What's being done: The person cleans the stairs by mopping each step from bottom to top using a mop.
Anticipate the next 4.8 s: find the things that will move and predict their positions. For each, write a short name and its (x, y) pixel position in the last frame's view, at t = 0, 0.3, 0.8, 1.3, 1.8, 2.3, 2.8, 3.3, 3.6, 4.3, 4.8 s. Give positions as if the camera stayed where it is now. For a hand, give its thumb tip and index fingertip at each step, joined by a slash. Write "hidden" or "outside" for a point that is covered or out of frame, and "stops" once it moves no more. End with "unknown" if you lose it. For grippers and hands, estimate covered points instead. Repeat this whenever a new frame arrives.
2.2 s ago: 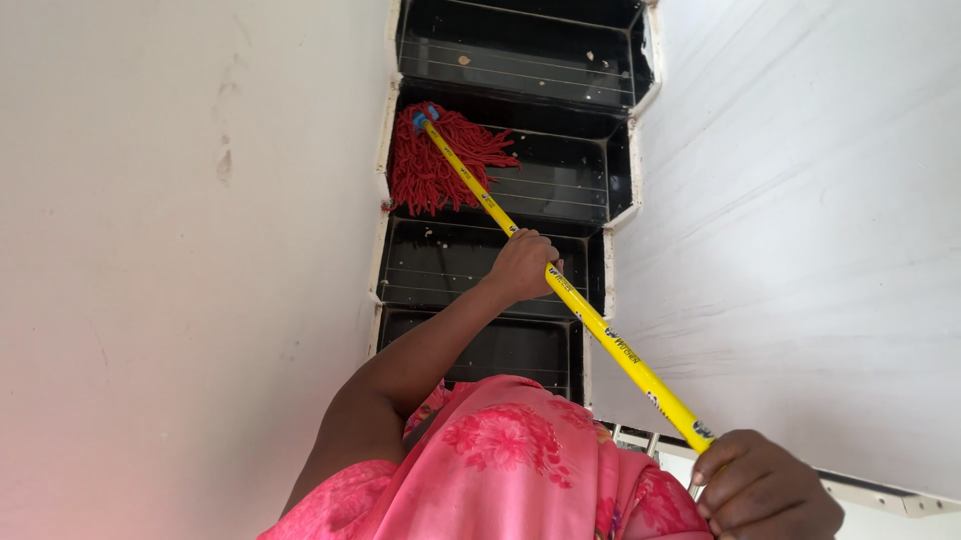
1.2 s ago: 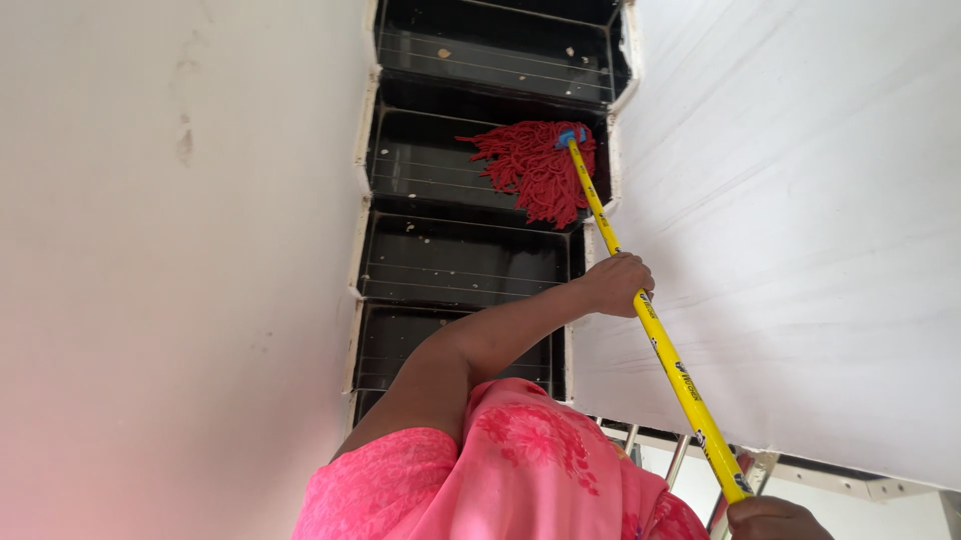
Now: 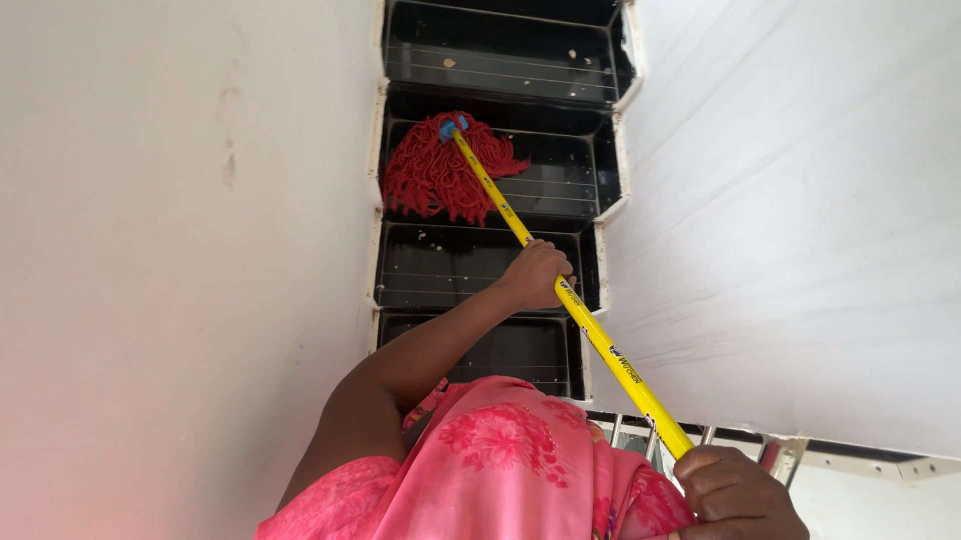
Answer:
red string mop with yellow handle: (569, 297) (629, 315) (677, 328) (616, 327) (519, 315) (589, 319) (689, 302) (632, 292) (563, 292) (658, 282) (665, 260)
left hand: (571, 287)/(554, 289) (629, 309)/(619, 306) (676, 325)/(660, 320) (618, 318)/(604, 314) (527, 299)/(510, 304) (590, 311)/(577, 310) (682, 298)/(673, 285) (614, 291)/(614, 281) (558, 287)/(546, 282) (624, 314)/(648, 264) (613, 357)/(645, 303)
right hand: outside/(686, 531) outside outside/(768, 536) (675, 521)/(659, 480) (590, 514)/(580, 479) (636, 506)/(625, 475) (743, 374)/(736, 370) (687, 349)/(661, 347) (607, 348)/(588, 350) (749, 330)/(714, 342) (737, 265)/(714, 255)

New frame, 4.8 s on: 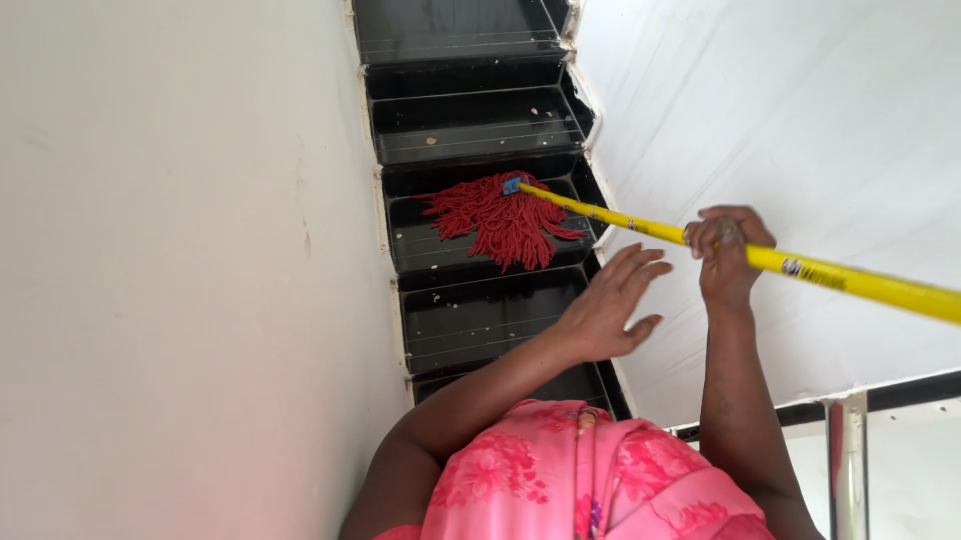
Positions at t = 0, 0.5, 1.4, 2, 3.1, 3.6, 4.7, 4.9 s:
red string mop with yellow handle: (673, 234) (615, 260) (660, 305) (598, 263) (637, 288) (598, 283) (655, 291) (632, 300)
left hand: (663, 318)/(672, 263) (684, 316)/(703, 291) (642, 304)/(653, 289) (587, 262)/(579, 250) (645, 288)/(638, 285) (590, 279)/(589, 263) (646, 298)/(639, 286) (637, 294)/(615, 300)
right hand: (730, 218)/(710, 217) (651, 265)/(635, 252) (573, 269)/(567, 258) (601, 299)/(603, 245) (714, 369)/(700, 348) (680, 323)/(667, 323) (732, 344)/(718, 336) (735, 344)/(712, 342)

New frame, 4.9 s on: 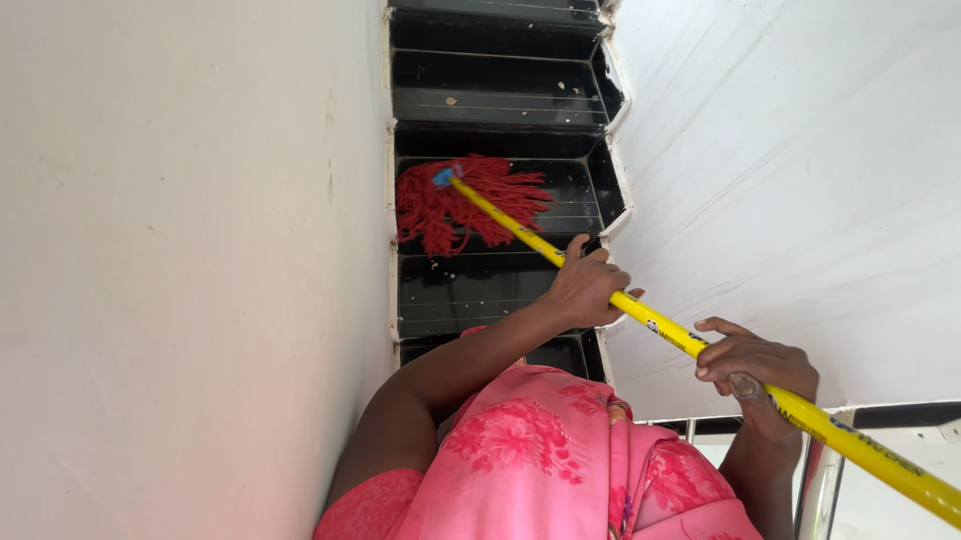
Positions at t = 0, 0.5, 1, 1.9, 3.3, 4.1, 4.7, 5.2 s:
red string mop with yellow handle: (632, 307) (631, 295) (658, 313) (638, 300) (667, 337) (640, 323) (597, 293) (567, 286)
left hand: (636, 299)/(612, 300) (637, 278)/(615, 284) (657, 303)/(636, 308) (658, 289)/(635, 293) (681, 332)/(659, 334) (644, 319)/(633, 318) (604, 290)/(594, 289) (664, 345)/(629, 339)
right hand: (738, 380)/(711, 370) (659, 360)/(655, 364) (788, 414)/(748, 391) (650, 335)/(648, 345) (731, 405)/(704, 406) (684, 369)/(675, 384) (643, 325)/(630, 340) (809, 452)/(809, 454)

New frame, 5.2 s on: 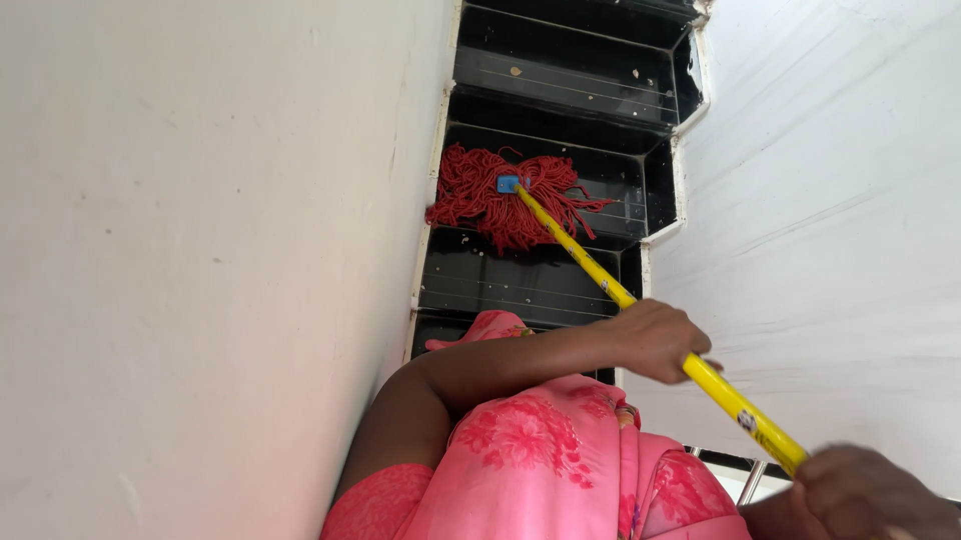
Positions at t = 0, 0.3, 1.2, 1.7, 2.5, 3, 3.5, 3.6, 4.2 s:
red string mop with yellow handle: (622, 297) (638, 292) (642, 307) (665, 307) (702, 348) (674, 316) (738, 352) (712, 333) (731, 331)
left hand: (711, 377)/(673, 363) (647, 287)/(632, 282) (645, 308)/(638, 301) (677, 311)/(660, 300) (723, 351)/(685, 341) (714, 392)/(737, 375) (721, 358)/(743, 334) (745, 409)/(766, 394) (708, 319)/(726, 312)
right hand: (870, 530)/(865, 531) (717, 381)/(700, 372) (748, 418)/(714, 400) (789, 405)/(744, 394) (812, 498)/(799, 479) outside/(814, 539) (796, 419)/(758, 422) (857, 508)/(815, 508) (755, 397)/(740, 384)

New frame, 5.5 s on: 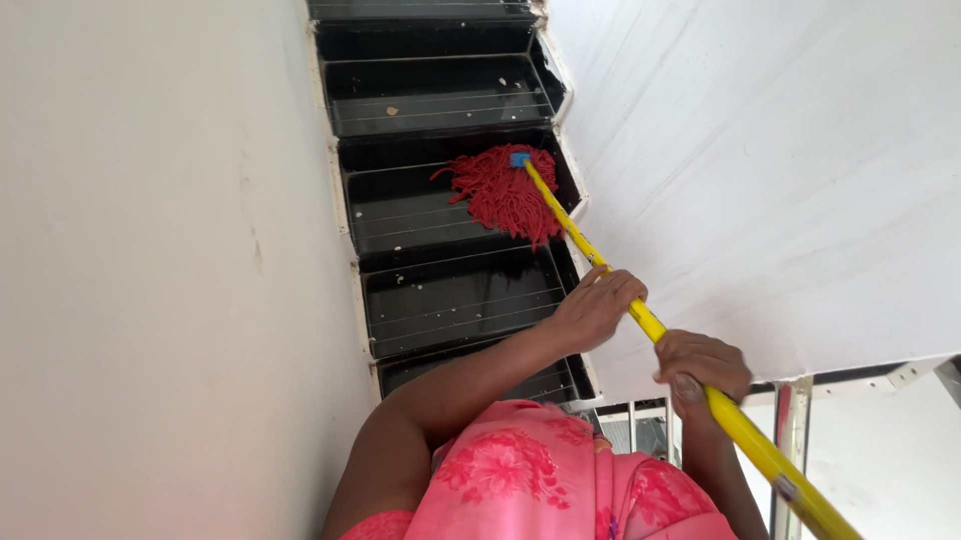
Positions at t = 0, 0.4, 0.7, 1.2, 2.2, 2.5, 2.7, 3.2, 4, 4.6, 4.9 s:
red string mop with yellow handle: (644, 316) (658, 327) (646, 319) (584, 303) (617, 329) (606, 346) (547, 338) (593, 333) (572, 325) (534, 315) (561, 330)
left hand: (620, 305)/(642, 299) (664, 347)/(662, 327) (642, 330)/(643, 320) (648, 363)/(643, 361) (624, 327)/(617, 327) (623, 347)/(598, 346) (632, 386)/(610, 391) (594, 331)/(595, 325) (577, 322)/(572, 318) (623, 342)/(605, 348) (569, 322)/(561, 319)
right hand: (672, 377)/(672, 378) (759, 442)/(733, 430) (728, 407)/(701, 399) (746, 470)/(753, 461) (722, 417)/(694, 407) (745, 488)/(709, 457) (724, 523)/(747, 523) (732, 437)/(686, 418) (698, 387)/(677, 385) (737, 447)/(759, 441) (675, 397)/(648, 402)

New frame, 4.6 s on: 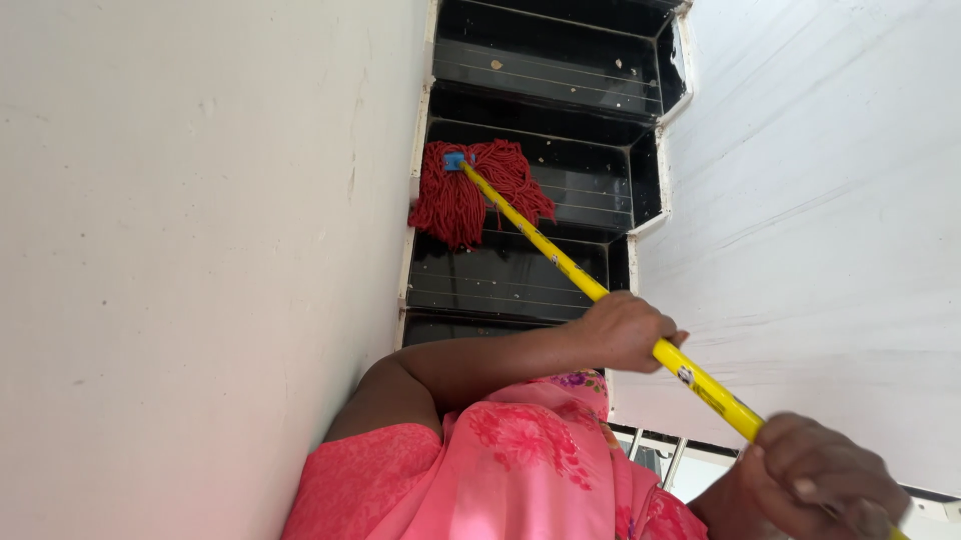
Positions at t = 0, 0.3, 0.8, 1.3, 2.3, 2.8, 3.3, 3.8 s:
red string mop with yellow handle: (601, 294) (621, 317) (609, 322) (657, 341) (659, 321) (712, 334) (704, 312) (739, 373)
left hand: (681, 348)/(658, 349) (625, 312)/(618, 307) (694, 395)/(667, 391) (677, 338)/(658, 339) (739, 397)/(701, 391) (719, 332)/(705, 330) (761, 381)/(735, 372) (735, 374)/(729, 369)
right hand: (785, 484)/(813, 485) (733, 416)/(698, 412) (784, 529)/(776, 524) (748, 466)/(737, 464) outside (803, 440)/(760, 428) (878, 520)/(866, 510) (813, 482)/(847, 486)

